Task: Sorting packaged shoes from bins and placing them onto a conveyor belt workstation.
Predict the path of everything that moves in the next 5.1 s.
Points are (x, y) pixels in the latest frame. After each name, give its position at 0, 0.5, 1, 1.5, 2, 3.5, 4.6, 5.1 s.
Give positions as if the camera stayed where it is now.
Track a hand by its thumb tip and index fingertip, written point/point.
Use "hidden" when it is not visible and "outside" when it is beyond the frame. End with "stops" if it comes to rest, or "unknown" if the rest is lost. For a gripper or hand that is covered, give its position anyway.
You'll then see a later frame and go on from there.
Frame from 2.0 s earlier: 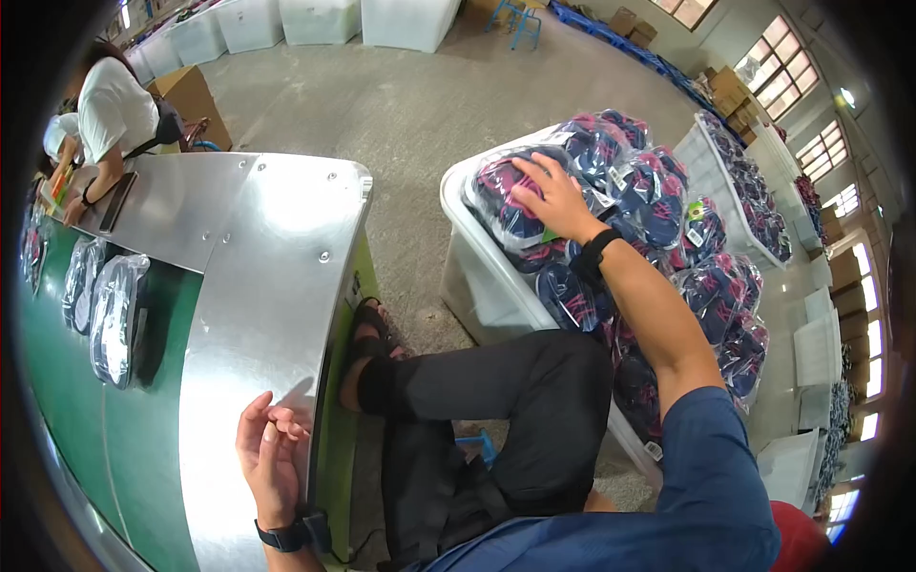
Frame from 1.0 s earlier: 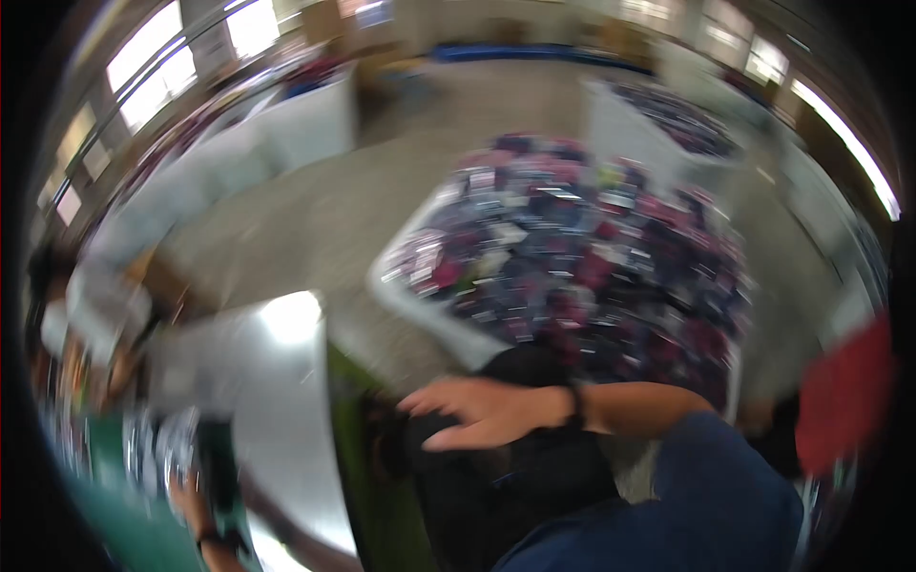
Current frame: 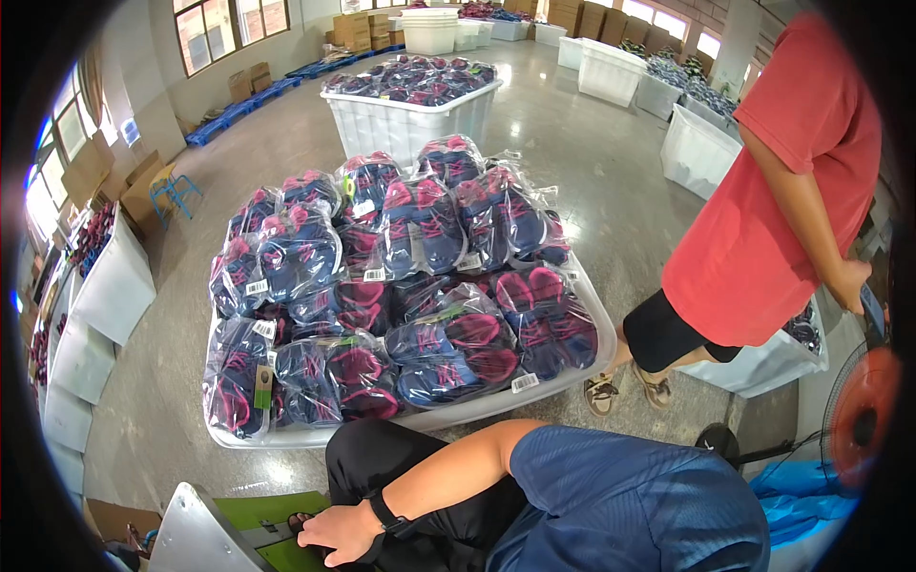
bagged navy and pink shoes: hidden hidden (270, 541) (300, 503) (366, 534) (290, 397) (296, 374) (296, 374)
left hand: outside outside outside/(295, 557) (325, 514)/(326, 488) (333, 529)/(342, 490) outside/(355, 554) unknown
right hand: (333, 560)/(307, 542) (312, 568)/(289, 544) outside/(272, 550) (348, 568)/(302, 524) (367, 522)/(340, 494) (291, 376)/(272, 371) (372, 571)/(329, 560) outside/(327, 571)

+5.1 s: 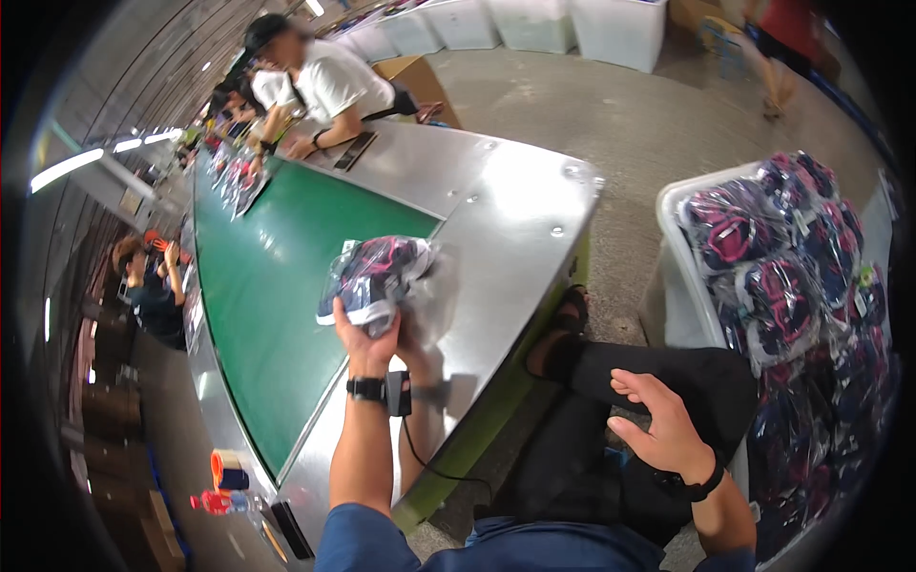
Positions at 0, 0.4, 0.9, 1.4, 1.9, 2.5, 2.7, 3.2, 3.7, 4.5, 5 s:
bagged navy and pink shoes: (375, 280) (625, 401) (825, 414) (804, 379) (806, 387) stops
left hand: (335, 298)/(361, 287) (472, 404)/(499, 359) (623, 463)/(647, 437) (583, 421)/(592, 401) (582, 419)/(592, 404) (557, 461)/(559, 438) (559, 472)/(561, 444) (576, 477)/(576, 448) (561, 480)/(558, 451) (472, 505)/(479, 516) (469, 466)/(505, 475)
right hand: (618, 419)/(624, 370) (635, 439)/(663, 357) (831, 459)/(829, 429) (786, 401)/(816, 381) (787, 456)/(806, 429) outside (708, 543)/(714, 507) (681, 533)/(679, 498) (677, 527)/(671, 493) (683, 369)/(667, 345) (760, 328)/(745, 290)

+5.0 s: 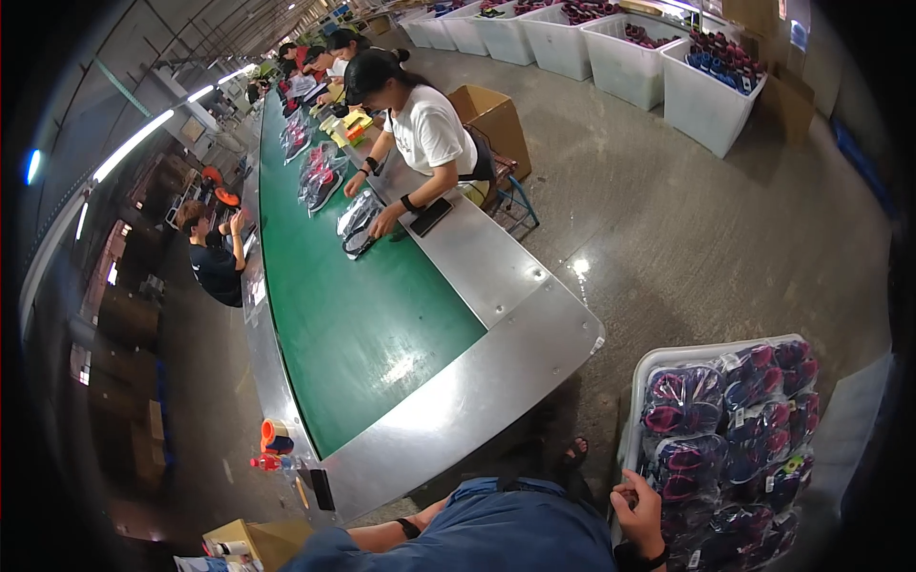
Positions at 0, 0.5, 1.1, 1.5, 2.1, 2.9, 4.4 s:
white bin heaped with navy shoes: (720, 450) (720, 450) (720, 450) (697, 476) (690, 465) (688, 470) (699, 486)
left hand: (454, 491)/(472, 499) (461, 463)/(477, 479) (529, 371)/(533, 379) (607, 403)/(604, 406) (574, 416)/(581, 408) (568, 439)/(564, 435) (562, 428)/(553, 432)
right hand: (616, 497)/(627, 471) (624, 489)/(637, 467) (611, 557)/(612, 555) outside outside outside outside/(567, 568)

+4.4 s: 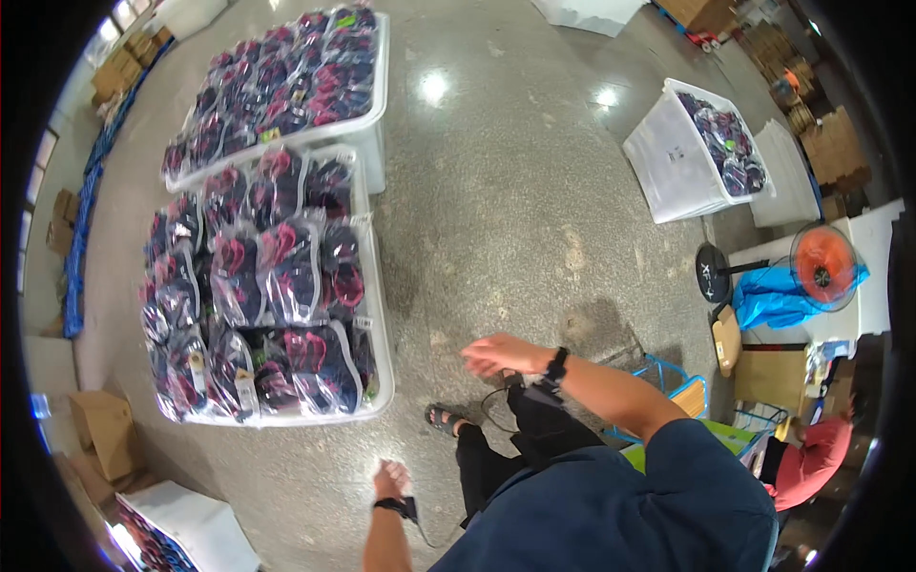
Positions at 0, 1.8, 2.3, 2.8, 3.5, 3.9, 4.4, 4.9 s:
bagged navy and pink shoes: hidden (710, 142) (710, 142) (704, 141) (715, 129) (749, 148) (743, 137) hidden
left hand: (376, 461)/(389, 461) (504, 44)/(502, 55) (510, 15)/(508, 24) (596, 20)/(589, 24) (635, 27)/(628, 28) (637, 25)/(631, 27) (606, 18)/(601, 21) (572, 22)/(571, 25)
right hand: (470, 350)/(464, 357) (639, 122)/(637, 129) (678, 88)/(672, 93) (707, 134)/(692, 149) (708, 128)/(700, 136) (745, 151)/(738, 162) (717, 115)/(716, 122) (669, 45)/(666, 46)

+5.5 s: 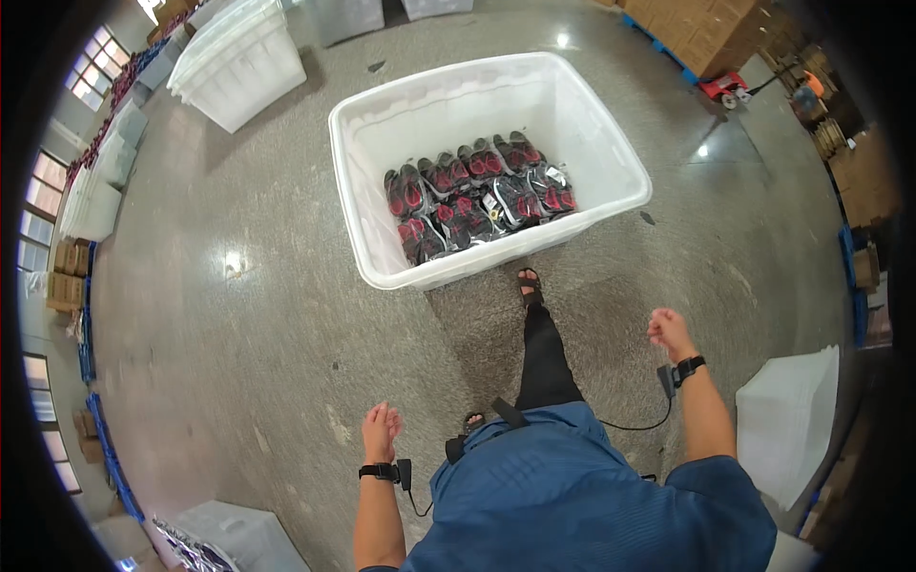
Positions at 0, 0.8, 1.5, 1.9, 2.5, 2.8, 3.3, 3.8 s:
white bin with black and red shoes: (484, 172) (469, 173) (431, 183) (436, 220) (315, 478) (304, 521) (312, 544) (316, 557)
left hand: (384, 406)/(387, 404) (441, 278)/(453, 275) (467, 281)/(468, 276) (571, 351)/(565, 340) (685, 440)/(685, 436) (656, 491)/(654, 486) outside outside
right hand: (654, 313)/(652, 314) (638, 159)/(649, 175) (614, 80)/(610, 100) (582, 33)/(596, 50) (392, 410)/(390, 399) (358, 493)/(354, 480) (348, 525)/(349, 515) outside/(360, 571)

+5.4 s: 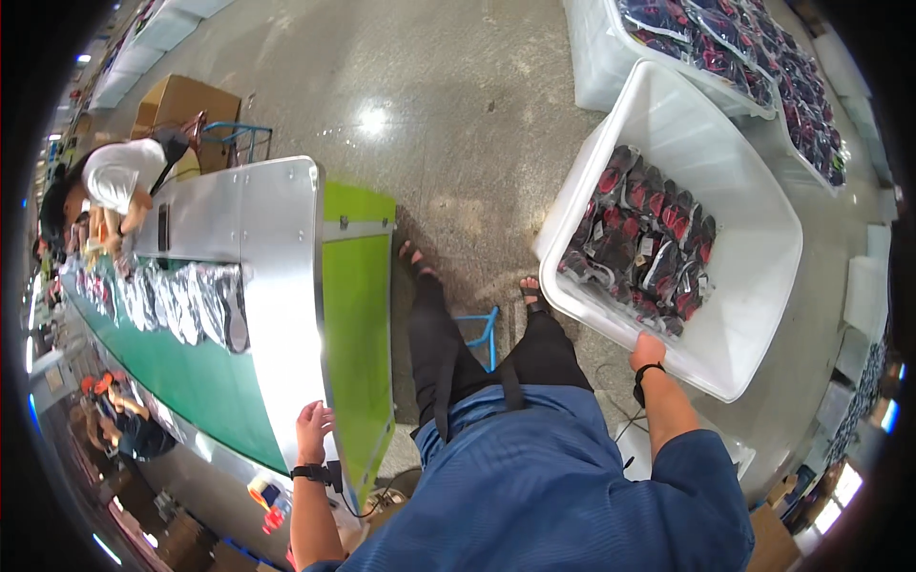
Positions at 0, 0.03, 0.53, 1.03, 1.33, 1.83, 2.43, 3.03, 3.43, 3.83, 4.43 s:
white bin with black and red shoes: (666, 232) (667, 230) (629, 191) (634, 184) (624, 170) (629, 172) (628, 185) (623, 211) stops
bagged black and red shoes: (209, 305) (209, 305) (209, 305) (209, 305) (185, 297) (182, 352) (259, 373) (280, 346) (354, 315) (465, 271) (618, 222)
left hand: (322, 408)/(324, 407) (318, 398)/(321, 397) (296, 364)/(312, 377) (245, 335)/(252, 325) (196, 292)/(174, 296) (211, 360)/(189, 379) (255, 406)/(238, 394) (267, 393)/(272, 369) (307, 363)/(322, 330) (425, 285)/(415, 241) (520, 289)/(518, 256)
right hand: (642, 351)/(644, 342) (639, 349)/(642, 340) (568, 271)/(574, 258) (564, 247)/(575, 232) (566, 241)/(576, 229) (566, 242)/(579, 228) (558, 243)/(574, 222) (440, 322)/(430, 286) (451, 351)/(450, 314) (464, 358)/(481, 302) (608, 256)/(645, 234)

